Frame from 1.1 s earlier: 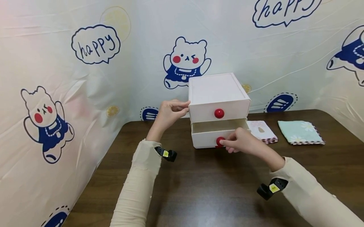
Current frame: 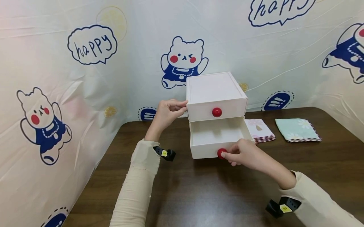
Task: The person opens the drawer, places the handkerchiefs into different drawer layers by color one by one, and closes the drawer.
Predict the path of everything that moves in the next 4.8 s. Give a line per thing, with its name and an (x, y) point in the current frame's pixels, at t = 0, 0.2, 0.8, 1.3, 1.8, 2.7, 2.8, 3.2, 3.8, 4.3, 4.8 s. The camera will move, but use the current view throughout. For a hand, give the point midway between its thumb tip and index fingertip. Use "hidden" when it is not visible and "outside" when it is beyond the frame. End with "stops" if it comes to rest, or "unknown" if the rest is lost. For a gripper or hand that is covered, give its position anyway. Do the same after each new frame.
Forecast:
white drawer with red knob: (218, 149) (219, 151) (221, 157) (222, 159) stops
right hand: (219, 159) (220, 162) (222, 170) (222, 173) (229, 172) (251, 168) (254, 166) (261, 160) (266, 142) (262, 132) (262, 128)

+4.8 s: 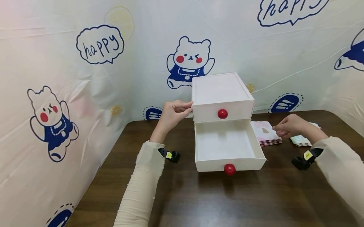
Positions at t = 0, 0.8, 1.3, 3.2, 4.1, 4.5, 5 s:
pink folded handkerchief: (265, 132) (265, 132) (265, 132) (264, 132) (266, 125) (267, 121) (270, 117)

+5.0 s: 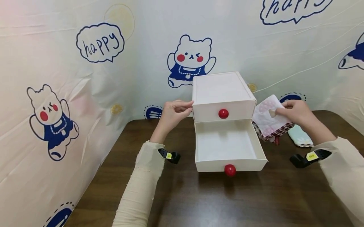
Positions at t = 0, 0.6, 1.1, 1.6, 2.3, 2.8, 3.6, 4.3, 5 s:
pink folded handkerchief: (271, 118) (276, 117) (281, 120) (287, 122) (276, 121) (260, 118) (226, 127) (216, 132) (222, 137)
right hand: (272, 111) (278, 107) (283, 110) (289, 111) (278, 111) (263, 109) (228, 119) (218, 126) (225, 133)

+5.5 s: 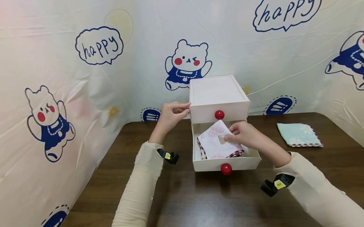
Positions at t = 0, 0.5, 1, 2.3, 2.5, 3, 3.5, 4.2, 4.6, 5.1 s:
right hand: (221, 137) (226, 137) (231, 136) (246, 140) (251, 143) (256, 156) (252, 170) (239, 177) (230, 178) (225, 178)

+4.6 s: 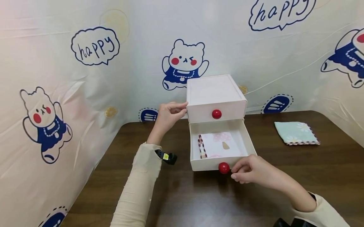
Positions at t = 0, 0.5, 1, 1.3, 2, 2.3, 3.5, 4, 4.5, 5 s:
white drawer with red knob: (222, 161) (223, 161) (222, 159) (221, 156) (220, 146) (218, 143) (214, 132) (213, 129) stops
right hand: (227, 177) (222, 177) (222, 174) (220, 168) (220, 157) (218, 153) (214, 139) (213, 136) (215, 137) (216, 143)

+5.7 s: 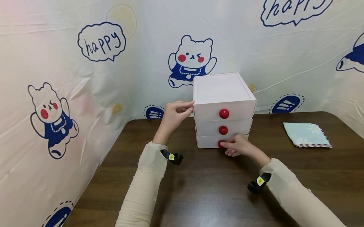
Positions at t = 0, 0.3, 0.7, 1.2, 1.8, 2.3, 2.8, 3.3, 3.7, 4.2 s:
white drawer with red knob: (219, 142) (219, 142) (219, 142) (219, 146) (221, 153) (222, 157) (222, 161) (224, 168) (225, 173) (225, 174)
right hand: (218, 147) (218, 147) (217, 148) (218, 152) (221, 161) (222, 166) (223, 171) (225, 180) (225, 187) (225, 189)

